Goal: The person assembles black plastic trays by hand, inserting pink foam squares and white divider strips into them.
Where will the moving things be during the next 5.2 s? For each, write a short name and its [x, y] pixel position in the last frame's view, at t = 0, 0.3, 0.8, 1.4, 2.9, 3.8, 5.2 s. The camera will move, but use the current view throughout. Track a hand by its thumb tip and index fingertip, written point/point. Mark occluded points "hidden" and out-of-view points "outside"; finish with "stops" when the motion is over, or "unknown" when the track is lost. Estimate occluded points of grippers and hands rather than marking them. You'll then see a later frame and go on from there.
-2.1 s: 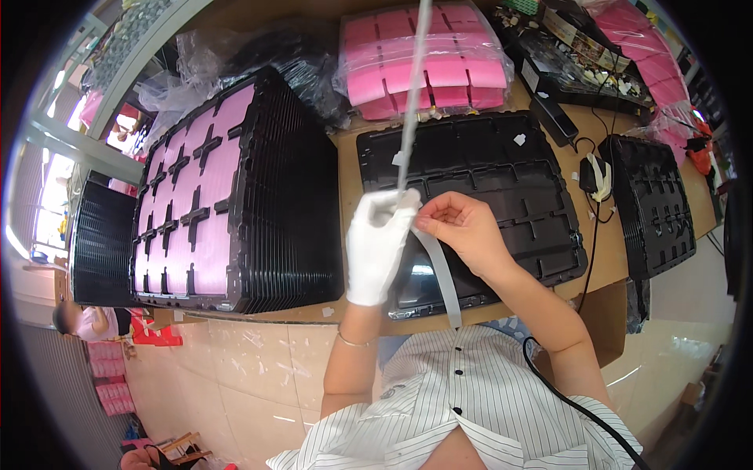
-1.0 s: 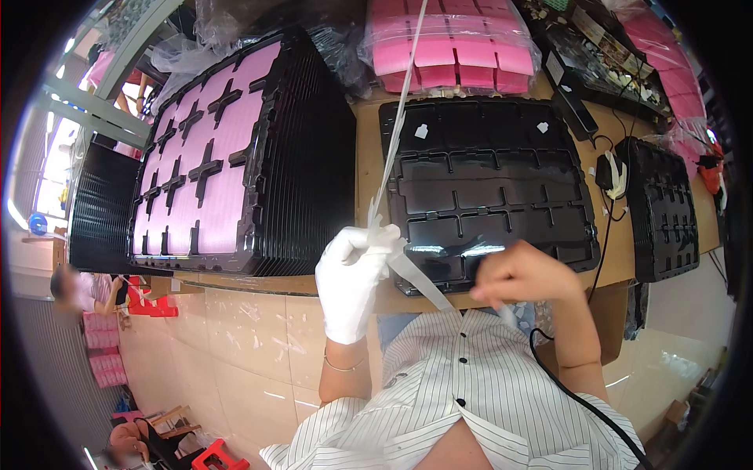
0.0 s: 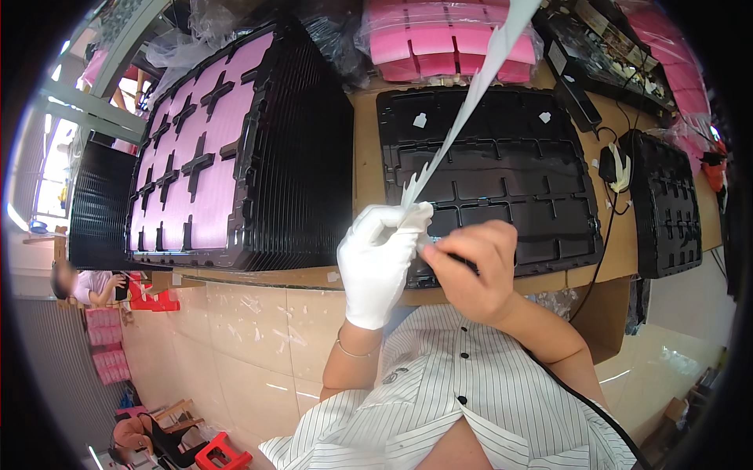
long white serrated adhesive strip: [459, 123] [369, 132] [434, 119] [525, 154] [467, 141] [498, 148] [556, 125]
left hand: [420, 222]/[418, 214] [384, 229]/[382, 226] [417, 222]/[408, 197] [441, 304]/[447, 279] [416, 233]/[409, 233] [421, 236]/[414, 240] [556, 206]/[543, 197]
right hand: [436, 258]/[436, 251] [439, 242]/[444, 234] [437, 282]/[454, 240] [505, 271]/[510, 259] [458, 259]/[449, 247] [461, 265]/[443, 246] [576, 258]/[567, 233]

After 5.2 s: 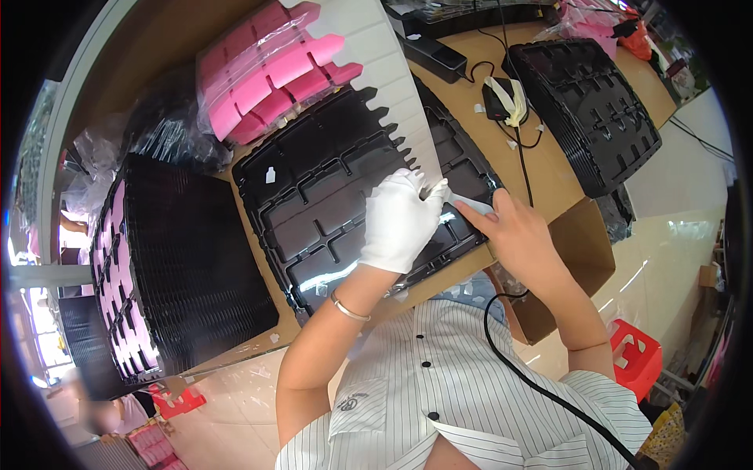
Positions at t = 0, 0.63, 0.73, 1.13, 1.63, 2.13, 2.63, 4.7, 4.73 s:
long white serrated adhesive strip: [400, 100] [216, 181] [187, 213] [293, 178] [381, 154] [370, 138] [378, 222] [324, 78] [309, 79]
left hand: [439, 184]/[423, 181] [405, 286]/[399, 278] [389, 350]/[386, 339] [389, 361]/[392, 346] [379, 345]/[376, 333] [382, 344]/[381, 330] [391, 342]/[387, 328] [409, 344]/[384, 287] [408, 339]/[382, 281]
right hand: [492, 225]/[467, 205] [484, 244]/[477, 228] [478, 180]/[472, 173] [401, 84]/[398, 71] [401, 93]/[415, 90] [404, 98]/[408, 93] [289, 160]/[289, 154] [361, 72]/[354, 61] [337, 71]/[329, 59]

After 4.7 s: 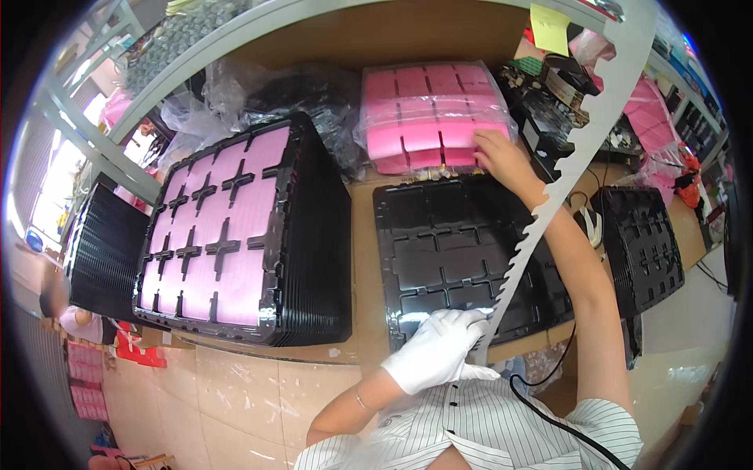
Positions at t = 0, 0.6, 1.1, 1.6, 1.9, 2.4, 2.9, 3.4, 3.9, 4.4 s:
long white serrated adhesive strip: [565, 188] [536, 207] stops
black plastic tray: [473, 258] [473, 258] [473, 258] [473, 258] [473, 258] [473, 258] [473, 258] [473, 263] [398, 214] [202, 224]
pink slotted foam sheet: [433, 112] [429, 111] [419, 123] [451, 200] [472, 256] [470, 262] [463, 264] [470, 263] [393, 211] [202, 223]
left hand: [488, 380]/[477, 332] [460, 300]/[454, 276] [459, 163]/[451, 139] [388, 233]/[370, 222] [419, 306]/[398, 276] [409, 310]/[401, 293] [412, 236]/[396, 212] [396, 318]/[374, 293] [266, 330]/[226, 285] [132, 277]/[130, 266]
right hand: [486, 158]/[485, 146] [458, 140]/[464, 136] [474, 137]/[481, 129] [532, 227]/[536, 219] [557, 281]/[562, 272] [558, 282]/[564, 274] [531, 214]/[527, 200] [581, 285]/[569, 264] [602, 286]/[595, 255] [595, 280]/[594, 253]

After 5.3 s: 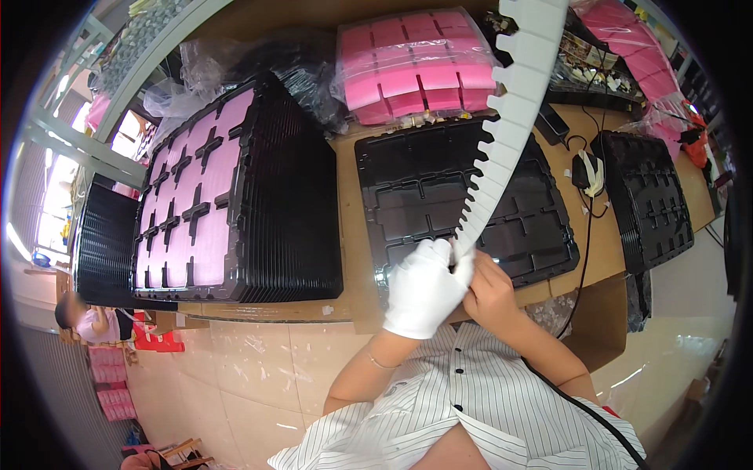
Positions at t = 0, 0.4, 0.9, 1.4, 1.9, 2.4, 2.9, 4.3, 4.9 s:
long white serrated adhesive strip: [509, 141] [334, 163] [368, 159] [362, 148] [412, 136] [386, 134] [383, 154] [462, 163] [442, 166]
left hand: [475, 257]/[446, 264] [423, 258]/[418, 254] [369, 244]/[368, 247] [367, 235]/[367, 241] [403, 230]/[402, 232] [401, 232]/[401, 238] [404, 234]/[400, 238] [440, 250]/[440, 248] [458, 261]/[458, 255]
right hand: [460, 275]/[458, 253] [438, 288]/[435, 276] [397, 214]/[399, 208] [384, 218]/[386, 207] [430, 251]/[434, 251] [512, 134]/[518, 130] [419, 255]/[422, 246] [460, 273]/[457, 277] [549, 243]/[552, 238]

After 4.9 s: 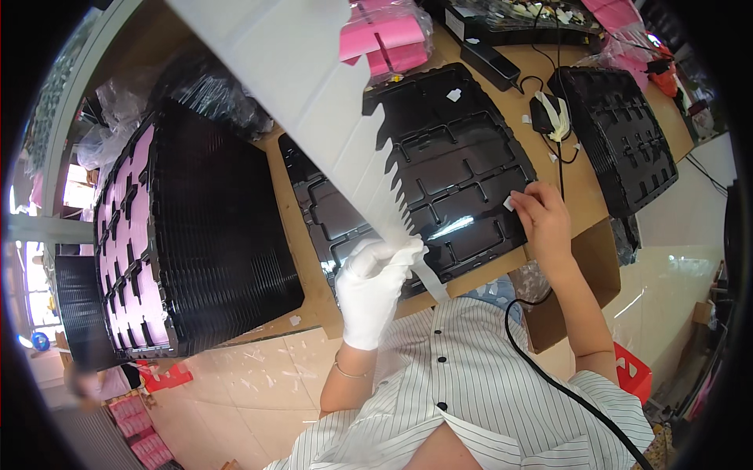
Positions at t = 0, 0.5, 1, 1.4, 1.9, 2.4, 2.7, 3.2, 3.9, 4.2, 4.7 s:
long white serrated adhesive strip: [347, 159] [360, 151] [391, 132] [382, 113] [379, 113] [361, 124] [391, 145] [377, 192] [397, 223] [432, 333] [461, 358]
small white tape tab: [319, 152] [319, 152] [319, 152] [319, 152] [319, 152] [319, 152] [319, 152] [328, 149] [346, 179] [357, 198] hidden
left hand: [409, 251]/[408, 244] [412, 247]/[409, 243] [417, 244]/[411, 243] [415, 249]/[413, 245] [415, 249]/[415, 246] [406, 251]/[403, 249] [424, 290]/[421, 282] [411, 296]/[413, 286] [410, 295]/[413, 287] [432, 336]/[436, 327] [452, 355]/[457, 346]
right hand: [517, 202]/[518, 196] [513, 195]/[520, 196] [480, 108]/[479, 106] [458, 92]/[458, 89] [462, 94]/[466, 89] [434, 71]/[429, 73] [330, 123]/[331, 125] [335, 142]/[335, 136] [327, 150]/[332, 145] [358, 208]/[352, 205] [379, 248]/[377, 241]

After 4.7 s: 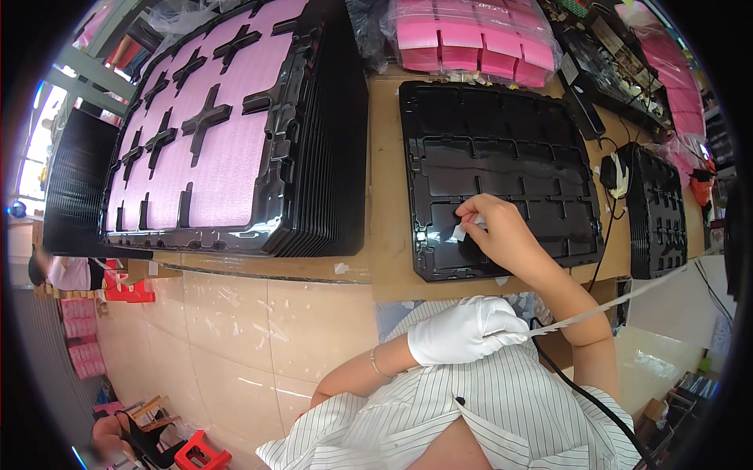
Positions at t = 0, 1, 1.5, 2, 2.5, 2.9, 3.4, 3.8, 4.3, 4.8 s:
long white serrated adhesive strip: [612, 303] [622, 295] [620, 305] [609, 307] [605, 312] [686, 170] [691, 107] stops
pink slotted foam sheet: [473, 23] [473, 23] [473, 23] [473, 23] [473, 23] [473, 23] [478, 12] [473, 12] [476, 26] [512, 99]
left hand: [516, 339]/[519, 333] [525, 324]/[527, 322] [526, 333]/[530, 325] [522, 334]/[525, 326] [519, 341]/[522, 331] [518, 342]/[533, 280] [493, 268]/[492, 235] [511, 218]/[508, 185] [491, 69]/[486, 46] [425, 125]/[395, 110]
right hand: [465, 222]/[466, 215] [473, 228]/[478, 224] [459, 234]/[466, 228] [458, 231]/[467, 229] [627, 268]/[627, 271] [655, 290]/[662, 294] [500, 58]/[501, 43] [500, 40]/[500, 33] [526, 52]/[530, 52] [573, 145]/[575, 132]

